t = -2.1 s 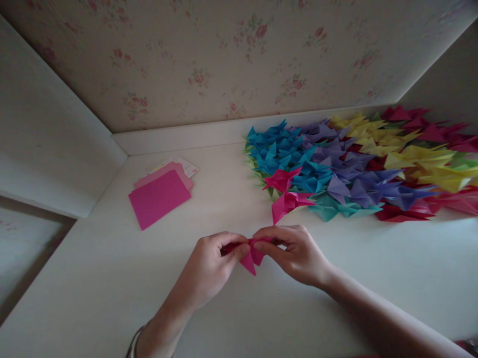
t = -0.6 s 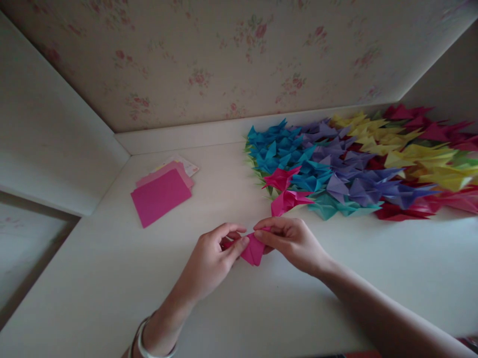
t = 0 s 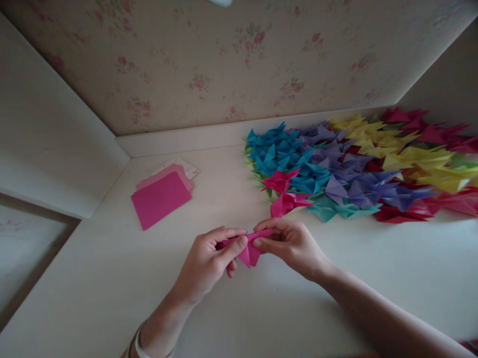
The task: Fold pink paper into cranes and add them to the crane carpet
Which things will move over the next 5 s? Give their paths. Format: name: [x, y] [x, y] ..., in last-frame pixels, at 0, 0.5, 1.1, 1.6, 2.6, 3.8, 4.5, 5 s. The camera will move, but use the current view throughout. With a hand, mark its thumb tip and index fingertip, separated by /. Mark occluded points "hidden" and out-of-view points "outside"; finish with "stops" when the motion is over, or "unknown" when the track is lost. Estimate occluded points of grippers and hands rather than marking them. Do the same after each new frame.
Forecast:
folded pink origami paper: [250, 248] [253, 250] [254, 244] [256, 250] [256, 248] [243, 239] [248, 235] [251, 245]
left hand: [247, 238]/[249, 233] [250, 243]/[254, 236] [240, 234]/[245, 232] [250, 242]/[258, 249] [245, 243]/[241, 266] [234, 234]/[236, 241] [248, 236]/[256, 224] [252, 243]/[261, 229]
right hand: [253, 241]/[253, 234] [250, 242]/[245, 241] [255, 235]/[254, 238] [253, 241]/[253, 230] [256, 239]/[260, 225] [265, 218]/[266, 220] [250, 242]/[249, 234] [254, 238]/[252, 239]

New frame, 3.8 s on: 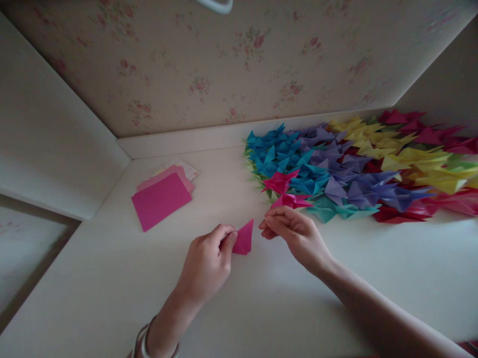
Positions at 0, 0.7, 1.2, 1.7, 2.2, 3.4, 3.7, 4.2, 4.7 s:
folded pink origami paper: [243, 240] [249, 236] [252, 245] [248, 239] [249, 239] [259, 256] [249, 250] [261, 235] [258, 240]
left hand: [235, 235]/[237, 242] [249, 236]/[256, 225] [252, 243]/[261, 230] [246, 247]/[254, 223] [241, 241]/[254, 223] [251, 240]/[249, 232] [244, 234]/[239, 227] [251, 244]/[258, 235] [248, 252]/[255, 236]
right hand: [266, 218]/[266, 221] [251, 242]/[250, 235] [255, 239]/[253, 239] [252, 248]/[250, 248] [258, 248]/[250, 236] [265, 247]/[247, 240] [263, 237]/[246, 236] [263, 223]/[259, 225] [272, 237]/[260, 230]

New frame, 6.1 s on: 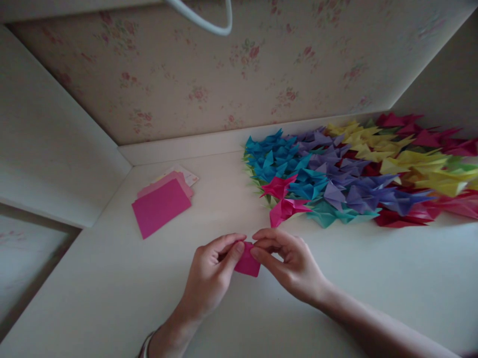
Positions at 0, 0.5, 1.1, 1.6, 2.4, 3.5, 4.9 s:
folded pink origami paper: [249, 260] [259, 247] [250, 244] [254, 260] [253, 251] [254, 257] [252, 245]
left hand: [245, 244]/[247, 238] [243, 260]/[257, 239] [244, 244]/[255, 257] [242, 257]/[248, 247] [245, 249]/[248, 238] [250, 249]/[250, 269] [252, 251]/[253, 238]
right hand: [253, 250]/[251, 244] [261, 233]/[256, 231] [258, 240]/[259, 256] [267, 254]/[257, 250] [257, 252]/[252, 244] [255, 239]/[255, 257] [260, 231]/[252, 227]

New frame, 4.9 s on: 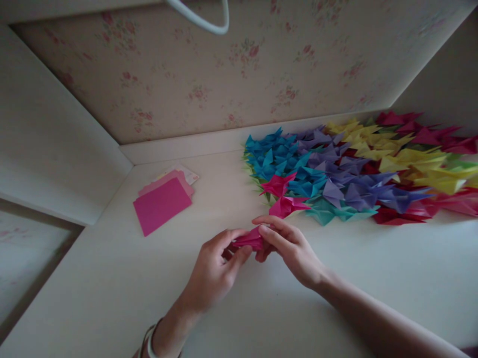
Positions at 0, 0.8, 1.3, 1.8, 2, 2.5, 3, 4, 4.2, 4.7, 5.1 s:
folded pink origami paper: [251, 241] [251, 243] [251, 244] [250, 243] [250, 243] [243, 235] [250, 232] [251, 230] [252, 228] [249, 230] [249, 231]
left hand: [251, 247]/[252, 234] [240, 239]/[246, 238] [242, 240]/[247, 240] [240, 237]/[244, 240] [241, 239]/[247, 242] [230, 228]/[231, 230] [229, 230]/[230, 232] [225, 229]/[228, 230] [224, 227]/[225, 228] [225, 227]/[230, 221] [229, 229]/[233, 226]
right hand: [259, 227]/[252, 224] [255, 239]/[248, 241] [253, 239]/[246, 242] [257, 233]/[252, 239] [256, 234]/[251, 240] [257, 232]/[253, 239] [273, 215]/[268, 224] [284, 225]/[278, 228] [286, 219]/[281, 226] [276, 222]/[271, 223] [277, 225]/[272, 223]

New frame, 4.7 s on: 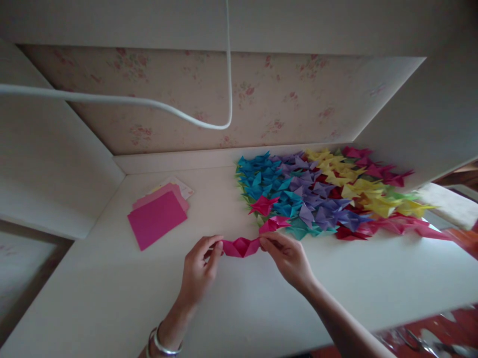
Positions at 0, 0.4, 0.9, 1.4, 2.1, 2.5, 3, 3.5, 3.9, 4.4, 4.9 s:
folded pink origami paper: [241, 248] [241, 248] [237, 243] [235, 243] [236, 257] [239, 249] [234, 249] [231, 249] [231, 247] [237, 246] [233, 240]
left hand: [221, 245]/[225, 239] [224, 247]/[228, 243] [226, 248]/[230, 244] [224, 246]/[226, 242] [220, 246]/[222, 241] [224, 245]/[222, 231] [235, 257]/[224, 229] [232, 251]/[221, 229] [229, 249]/[223, 233] [221, 241]/[225, 242] [216, 238]/[218, 241]
right hand: [262, 241]/[258, 241] [263, 243]/[259, 241] [261, 250]/[251, 244] [260, 253]/[252, 248] [255, 245]/[252, 246] [258, 240]/[256, 240] [253, 247]/[249, 247] [254, 245]/[251, 245] [253, 244]/[250, 243] [259, 237]/[258, 234] [259, 234]/[261, 230]

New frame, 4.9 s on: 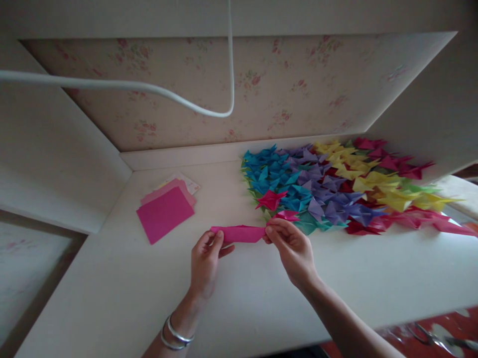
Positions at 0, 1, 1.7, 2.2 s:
folded pink origami paper: [241, 234] [250, 242] stops
left hand: [223, 232]/[225, 235] [232, 236]/[231, 232] stops

